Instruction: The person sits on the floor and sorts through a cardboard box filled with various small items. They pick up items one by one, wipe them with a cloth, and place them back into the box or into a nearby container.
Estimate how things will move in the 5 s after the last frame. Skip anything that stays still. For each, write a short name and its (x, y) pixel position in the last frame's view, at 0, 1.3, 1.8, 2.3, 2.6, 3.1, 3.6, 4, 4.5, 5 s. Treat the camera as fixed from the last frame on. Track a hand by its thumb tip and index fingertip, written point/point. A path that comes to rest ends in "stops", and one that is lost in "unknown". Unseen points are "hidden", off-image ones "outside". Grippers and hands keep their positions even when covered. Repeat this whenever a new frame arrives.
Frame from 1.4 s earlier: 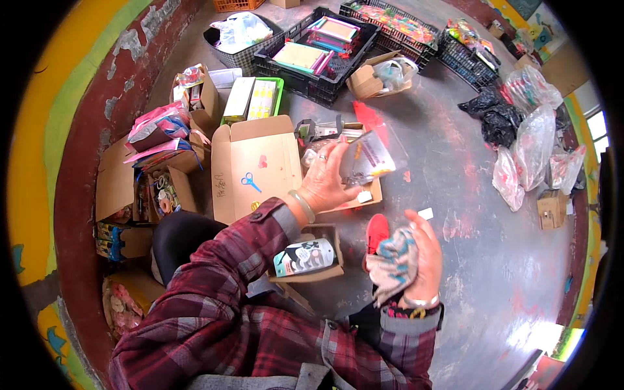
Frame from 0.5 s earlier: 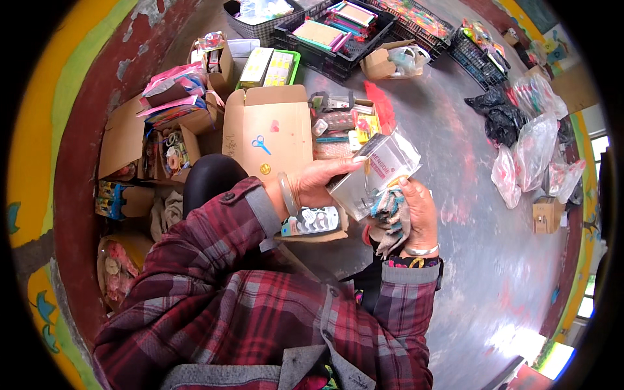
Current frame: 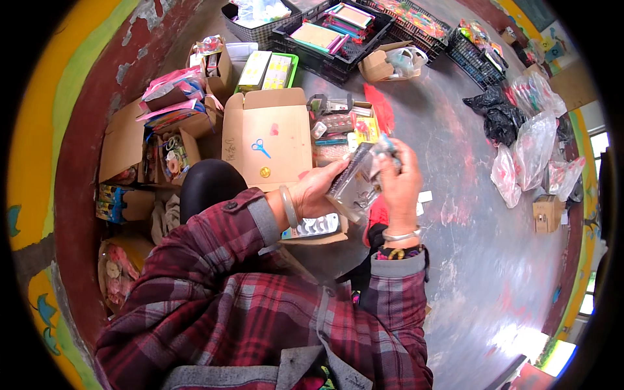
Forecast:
beige cloth with blue stripes: (384, 156) (365, 219) (414, 196) (327, 240) (401, 220) (390, 218) (365, 218) (366, 217) (367, 220) (355, 216)
clear plastic package with black card backing: (357, 183) (380, 149) (362, 155) (341, 132) (340, 145) (360, 174) (346, 182) (354, 182) (359, 175) (346, 171)
left hand: (346, 155)/(366, 167) (344, 144)/(353, 133) (350, 154)/(367, 151) (325, 130)/(345, 128) (327, 157)/(343, 141) (336, 192)/(358, 172) (348, 181)/(359, 158) (348, 198)/(357, 166) (351, 164)/(344, 161) (343, 152)/(344, 150)
right hand: (387, 156)/(396, 142) (380, 180)/(368, 165) (438, 166)/(431, 164) (322, 212)/(322, 211) (416, 174)/(404, 177) (402, 178)/(397, 173) (372, 202)/(370, 191) (378, 201)/(375, 191) (377, 205)/(378, 195) (365, 184)/(372, 184)

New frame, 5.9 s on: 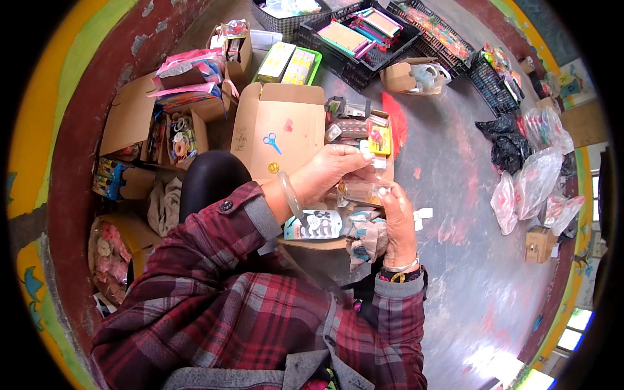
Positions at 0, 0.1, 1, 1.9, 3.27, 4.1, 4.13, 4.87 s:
beige cloth with blue stripes: (368, 239) (369, 234) (391, 245) (388, 249) (371, 235) (371, 239) stops
clear plastic package with black card backing: (363, 190) (367, 189) (390, 204) (384, 202) (373, 193) stops
left hand: (366, 152)/(375, 165) (363, 147)/(378, 158) (365, 186)/(390, 179) (364, 190)/(384, 183) (361, 182)/(376, 182) (366, 180)/(374, 171) (364, 178)/(372, 170) (373, 184)/(379, 161)
right hand: (384, 191)/(376, 180) (393, 188)/(379, 179) (428, 196)/(402, 183) (415, 204)/(401, 184) (394, 187)/(391, 180) (397, 186)/(387, 182) (398, 187)/(387, 183) (389, 193)/(384, 186)

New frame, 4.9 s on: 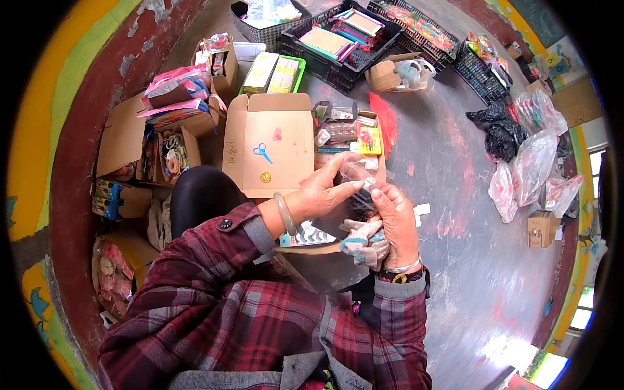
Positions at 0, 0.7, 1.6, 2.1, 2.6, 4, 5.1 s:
beige cloth with blue stripes: (365, 243) (380, 247) (371, 249) (366, 244) (396, 251) (397, 249) (452, 249)
clear plastic package with black card backing: (357, 194) (345, 218) (355, 205) (358, 195) (318, 219) (327, 217) (322, 217)
left hand: (359, 185)/(363, 162) (354, 207)/(366, 176) (352, 203)/(363, 179) (352, 193)/(358, 165) (312, 203)/(315, 202) (323, 230)/(330, 209) (320, 142)/(318, 143)
right hand: (376, 192)/(371, 186) (383, 201)/(376, 193) (370, 208)/(369, 194) (371, 199)/(373, 178) (423, 200)/(416, 188) (423, 201)/(410, 197) (486, 235)/(476, 230)

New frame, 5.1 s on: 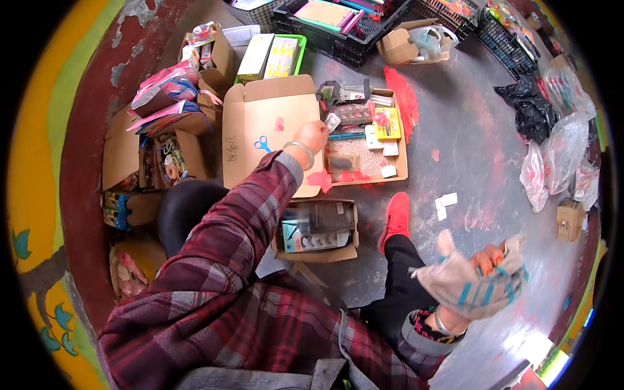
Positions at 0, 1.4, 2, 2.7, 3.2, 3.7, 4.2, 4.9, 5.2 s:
beige cloth with blue stripes: (473, 280) (459, 243) (386, 196) (349, 287) (360, 236) (333, 258) (435, 224) (333, 169) (335, 242)
dark oval item in clear bag: (340, 163) (386, 182) (361, 221) (343, 160) (381, 173) (383, 195) (355, 180) (324, 146) (288, 132)
left hand: (324, 129)/(323, 131) (374, 204)/(397, 152) (355, 196)/(380, 171) (313, 148)/(338, 122) (345, 175)/(365, 151) (362, 214)/(384, 173) (353, 188)/(365, 149) (306, 138)/(343, 137) (268, 116)/(298, 97)
right hand: (515, 264)/(504, 261) (499, 251)/(493, 224) (381, 209)/(400, 183) (361, 241)/(377, 225) (386, 213)/(397, 192) (354, 227)/(351, 215) (482, 228)/(472, 201) (336, 217)/(325, 196) (379, 233)/(376, 216)

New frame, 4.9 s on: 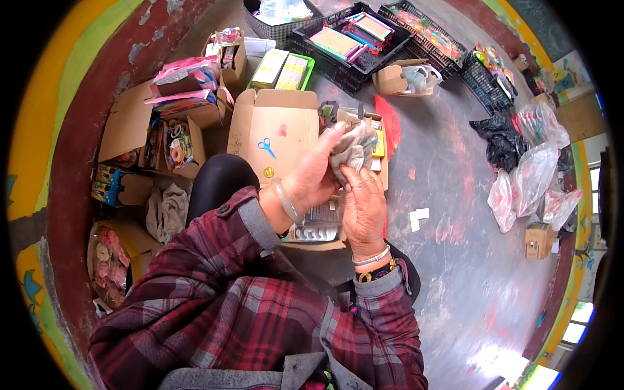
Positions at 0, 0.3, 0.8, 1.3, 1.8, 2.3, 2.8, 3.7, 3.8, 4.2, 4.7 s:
beige cloth with blue stripes: (354, 149) (346, 209) (440, 240) (424, 235) (421, 235) (435, 240) (432, 254) (440, 253) (441, 250) (387, 182) (387, 158)
dark oval item in clear bag: (351, 132) (333, 116) (315, 202) (330, 230) (333, 233) (330, 232) (322, 235) stops
small white eraser with black label: (372, 183) (372, 183) (372, 183) (372, 183) (372, 183) (372, 183) (372, 183) (388, 163) (396, 166) (386, 215) (332, 141)
left hand: (338, 125)/(361, 131) (320, 103)/(339, 97) (308, 214)/(311, 198) (320, 234)/(329, 220) (319, 237)/(324, 232) (313, 243)/(320, 236) (363, 174)/(359, 173) (383, 172)/(388, 162) (388, 175)/(399, 161) (380, 226)/(399, 194) (341, 145)/(342, 132)
right hand: (351, 186)/(347, 167) (380, 202)/(379, 188) (465, 242)/(465, 222) (458, 235)/(457, 216) (458, 235)/(456, 215) (468, 247)/(463, 224) (426, 257)/(477, 251) (473, 259)/(464, 241) (474, 254)/(465, 234) (409, 200)/(402, 184) (421, 143)/(403, 132)

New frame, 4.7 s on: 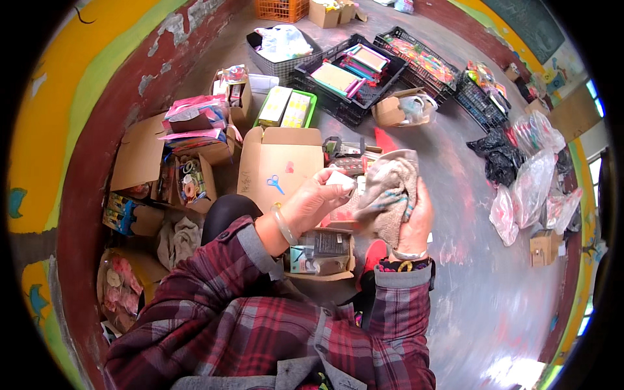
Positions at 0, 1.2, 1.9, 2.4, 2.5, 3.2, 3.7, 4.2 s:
beige cloth with blue stripes: (388, 193) (409, 220) (393, 223) (434, 238) (444, 243) (429, 256) (427, 246) (424, 247)
small white eraser with black label: (339, 181) (313, 226) hidden hidden hidden hidden hidden hidden
red blister card of metal clips: (349, 166) (349, 166) (349, 166) (349, 166) (349, 166) (349, 166) (354, 174) (368, 152)
left hand: (347, 185)/(348, 171) (308, 230)/(308, 223) (283, 250)/(283, 246) (317, 213)/(308, 216) (324, 200)/(316, 202) (343, 170)/(342, 162) (342, 176)/(345, 172) (366, 153)/(369, 148)
right hand: (418, 176)/(402, 168) (442, 199)/(432, 192) (425, 196)/(415, 190) (476, 231)/(475, 211) (479, 236)/(482, 220) (444, 241)/(462, 235) (418, 239)/(445, 232) (452, 248)/(450, 231)

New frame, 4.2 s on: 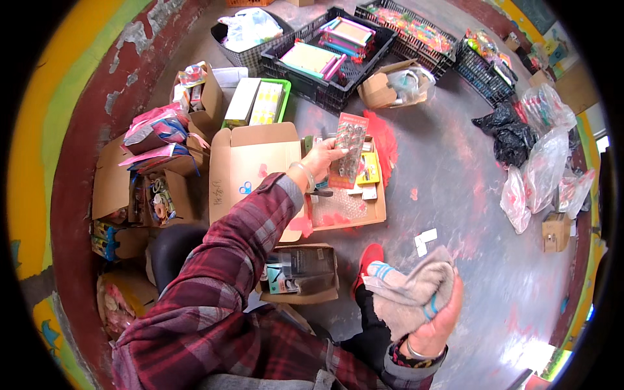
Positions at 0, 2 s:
beige cloth with blue stripes: (411, 291) (305, 249)
red blister card of metal clips: (348, 150) (273, 172)
left hand: (347, 151)/(351, 144) (253, 156)/(276, 141)
right hand: (447, 299)/(451, 267) (324, 271)/(308, 254)

